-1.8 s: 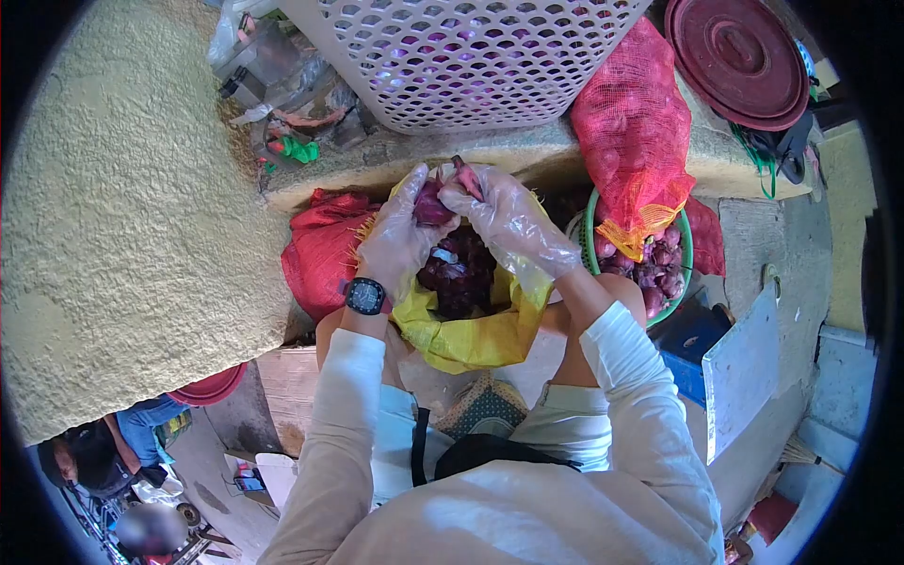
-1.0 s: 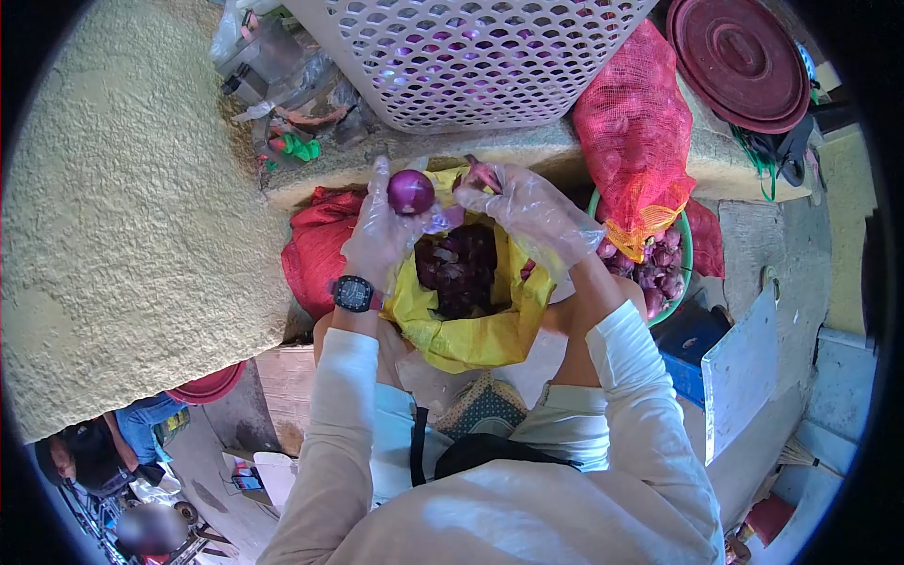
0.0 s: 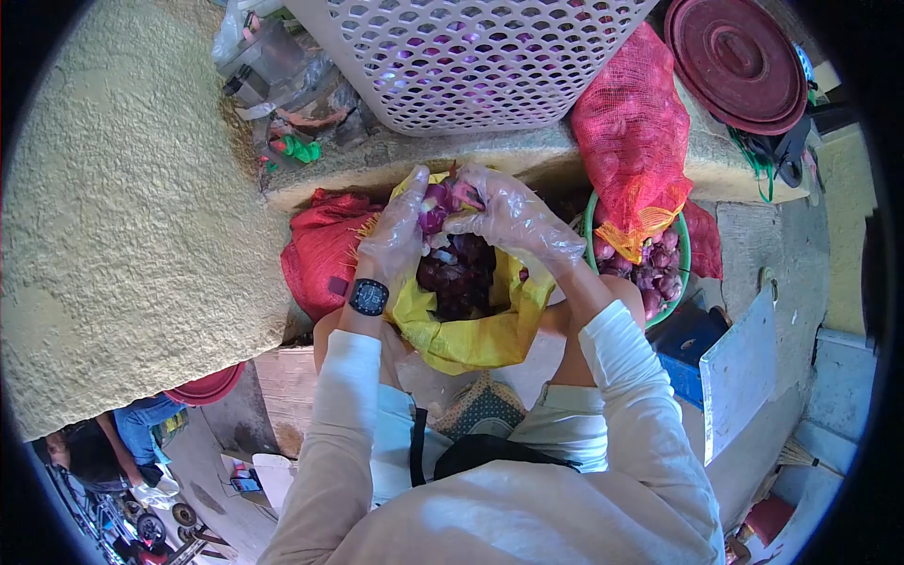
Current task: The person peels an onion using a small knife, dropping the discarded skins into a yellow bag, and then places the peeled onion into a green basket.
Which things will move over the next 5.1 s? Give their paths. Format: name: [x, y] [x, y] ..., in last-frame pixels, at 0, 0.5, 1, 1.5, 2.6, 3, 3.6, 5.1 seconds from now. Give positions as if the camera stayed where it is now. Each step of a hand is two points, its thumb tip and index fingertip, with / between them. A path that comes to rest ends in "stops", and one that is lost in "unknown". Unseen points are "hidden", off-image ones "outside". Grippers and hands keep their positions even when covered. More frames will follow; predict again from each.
red onion: [432, 210] [430, 209] [433, 211] [394, 187] [409, 186] [412, 185] [409, 186] [418, 178]
small knife with a pink handle: [466, 194] [464, 187] [462, 190] [458, 211] [455, 168] [448, 182] [441, 190] [447, 204]
left hand: [419, 168]/[443, 188] [418, 167]/[444, 188] [422, 169]/[446, 184] [357, 167]/[402, 164] [385, 170]/[416, 173] [385, 168]/[415, 160] [377, 166]/[409, 153] [393, 158]/[404, 143]
right hand: [451, 228]/[457, 196] [447, 220]/[457, 196] [444, 216]/[457, 205] [443, 242]/[449, 230] [456, 180]/[471, 178] [443, 198]/[461, 192] [435, 202]/[446, 202] [447, 177]/[440, 212]

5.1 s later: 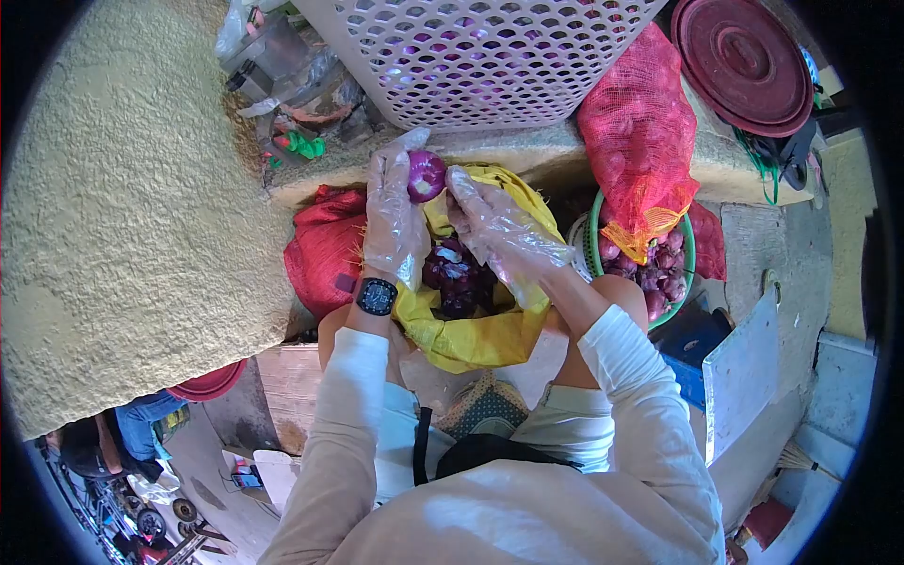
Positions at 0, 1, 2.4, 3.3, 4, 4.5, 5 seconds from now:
red onion: [424, 175] [402, 182] [414, 180] [422, 183] [436, 173] [430, 177] [439, 183]
small knife with a pink handle: [453, 202] [455, 166] [442, 178] hidden [461, 155] [493, 158] [536, 141]
left hand: [399, 155]/[410, 139] [364, 168]/[400, 150] [371, 149]/[423, 157] [384, 153]/[428, 161] [416, 157]/[430, 156] [412, 155]/[430, 148] [435, 181]/[444, 152]
right hand: [453, 174]/[446, 210] [460, 181]/[458, 185] [448, 202]/[437, 154] [452, 192]/[438, 161] [475, 152]/[457, 163] [458, 167]/[468, 153] [505, 144]/[499, 154]

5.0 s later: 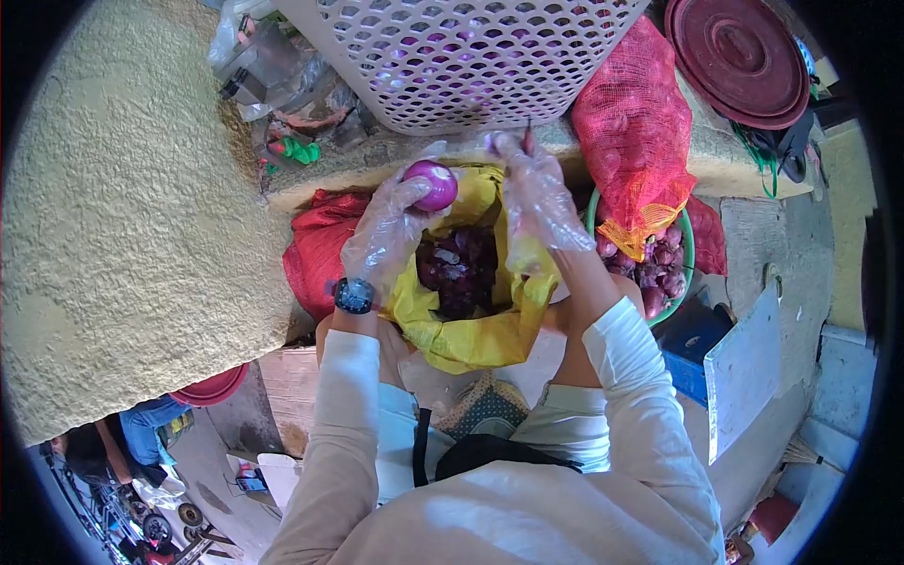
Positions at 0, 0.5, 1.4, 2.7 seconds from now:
red onion: [431, 185] [392, 166] [410, 171] [386, 168]
small knife with a pink handle: [528, 140] [472, 185] [440, 180] [471, 205]
left hand: [427, 184]/[436, 154] [386, 170]/[391, 132] [386, 155]/[417, 146] [362, 156]/[386, 141]
right hand: [496, 144]/[492, 155] [457, 224]/[471, 209] [443, 198]/[427, 158] [462, 222]/[470, 217]

